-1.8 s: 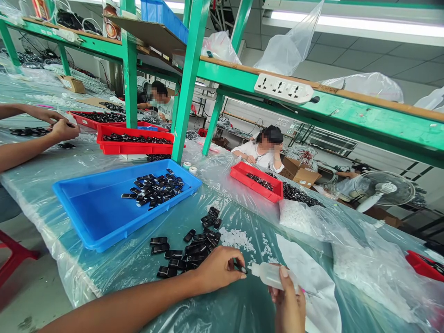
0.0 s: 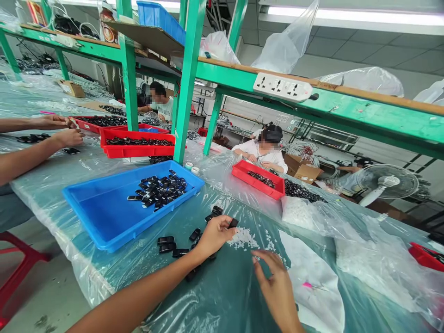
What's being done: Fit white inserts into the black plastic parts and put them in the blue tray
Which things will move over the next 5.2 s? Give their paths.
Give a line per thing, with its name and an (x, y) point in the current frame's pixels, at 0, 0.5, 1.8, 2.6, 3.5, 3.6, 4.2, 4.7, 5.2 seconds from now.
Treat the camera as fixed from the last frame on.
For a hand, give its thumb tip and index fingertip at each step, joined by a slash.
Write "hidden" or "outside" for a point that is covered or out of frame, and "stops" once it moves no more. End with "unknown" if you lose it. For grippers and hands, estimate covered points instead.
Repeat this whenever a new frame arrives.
black plastic part: (232, 223) (230, 238) (237, 257) (234, 248) (237, 257) (238, 258) (239, 257) (237, 259) (209, 205)
left hand: (241, 229)/(236, 228) (235, 245)/(233, 242) (243, 263)/(245, 265) (239, 253)/(239, 251) (242, 265)/(243, 258) (243, 266)/(244, 260) (243, 264)/(248, 260) (242, 267)/(243, 269) (214, 208)/(212, 205)
right hand: (259, 260)/(253, 253) (235, 245)/(227, 247) (246, 259)/(244, 251) (257, 254)/(255, 248) (251, 258)/(250, 256) (249, 259)/(248, 256) (246, 262)/(246, 255) (244, 264)/(243, 258) (243, 265)/(240, 254)

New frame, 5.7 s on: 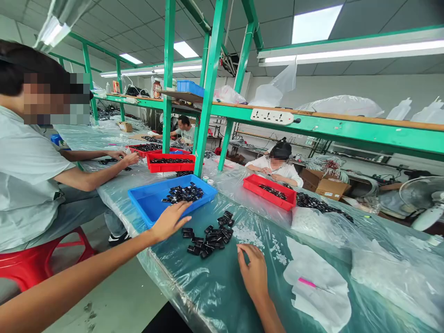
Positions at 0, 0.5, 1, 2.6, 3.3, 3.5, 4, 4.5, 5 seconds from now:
black plastic part: hidden hidden hidden hidden (238, 224) (245, 230) (243, 232) (241, 237) (237, 241)
left hand: (191, 217)/(192, 204) (178, 264)/(190, 248) (193, 257)/(206, 242) (225, 231)/(227, 231) (241, 216)/(244, 223) (245, 220)/(253, 230) (244, 225)/(250, 233) (244, 227)/(247, 236) (245, 234)/(244, 244)
right hand: (241, 251)/(236, 248) (239, 288)/(232, 283) outside/(241, 324) unknown

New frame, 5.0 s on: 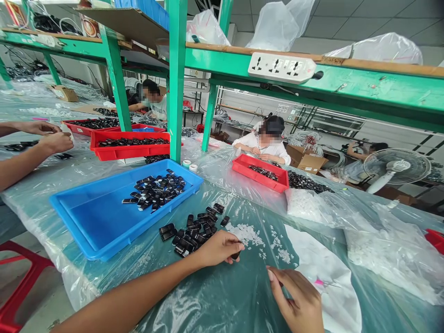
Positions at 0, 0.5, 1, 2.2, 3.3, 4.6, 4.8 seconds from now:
translucent squeeze bottle: (305, 271) (305, 271) (305, 271) (302, 273) (296, 263) (280, 275) (279, 277)
black plastic part: (225, 221) (225, 221) (221, 222) (237, 227) (247, 251) (246, 265) (246, 265)
left hand: (246, 245)/(244, 255) (218, 218)/(220, 211) (219, 223)/(225, 222) (237, 226)/(243, 223) (251, 259)/(251, 252) (250, 276)/(254, 267) (249, 276)/(254, 266)
right hand: (273, 278)/(267, 272) (268, 278)/(264, 273) (267, 279)/(263, 274) (304, 273)/(304, 272) (307, 263)/(294, 262) (280, 267)/(280, 265) (280, 269)/(279, 265)

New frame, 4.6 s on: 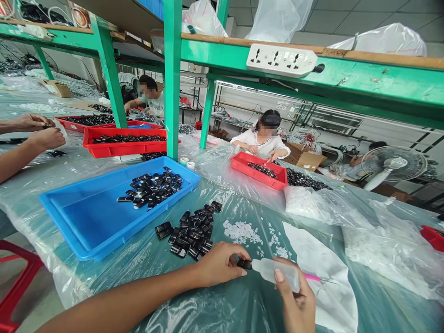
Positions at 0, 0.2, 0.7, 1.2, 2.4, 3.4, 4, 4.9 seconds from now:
right hand: (278, 266)/(277, 263) (278, 268)/(276, 264) (273, 274)/(273, 267) (272, 276)/(274, 267) (269, 277)/(273, 268) (269, 277)/(273, 269) (296, 265)/(285, 257) (274, 274)/(276, 267)

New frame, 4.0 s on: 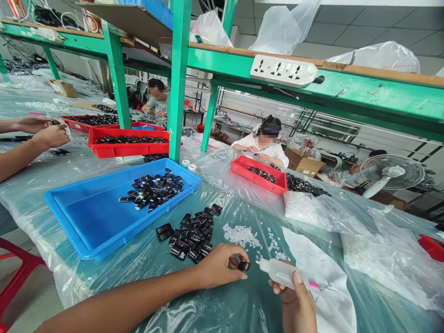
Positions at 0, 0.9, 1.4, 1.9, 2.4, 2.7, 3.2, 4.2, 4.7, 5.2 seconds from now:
translucent squeeze bottle: (281, 273) (277, 282) (284, 276) (293, 261) (288, 266) (283, 272) (278, 273) (282, 277) (300, 264) (308, 273)
right hand: (296, 269)/(285, 262) (274, 278)/(276, 271) (291, 271)/(283, 261) (292, 264)/(292, 253) (291, 265)/(282, 257) (292, 267)/(279, 266) (285, 264)/(274, 262) (284, 269)/(280, 265) (296, 262)/(301, 253) (306, 266)/(309, 262)

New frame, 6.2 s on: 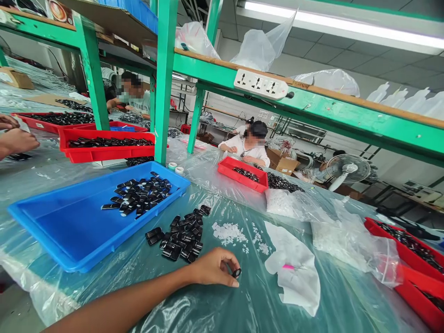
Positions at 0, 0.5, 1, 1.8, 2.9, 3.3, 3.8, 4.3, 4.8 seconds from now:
pink-handled pick tool: (290, 267) (290, 267) (290, 267) (331, 249) (268, 278) (275, 282) (286, 286) (298, 292) (290, 279)
black plastic part: (236, 273) (236, 274) (237, 275) (236, 284) (237, 287) (237, 284) (238, 281) (237, 282) (238, 278)
left hand: (240, 291)/(240, 276) (240, 292)/(242, 279) (240, 293)/(242, 280) (239, 305)/(244, 289) (240, 308)/(246, 290) (240, 306)/(245, 286) (242, 301)/(246, 284) (243, 298)/(247, 284) (241, 294)/(245, 282)

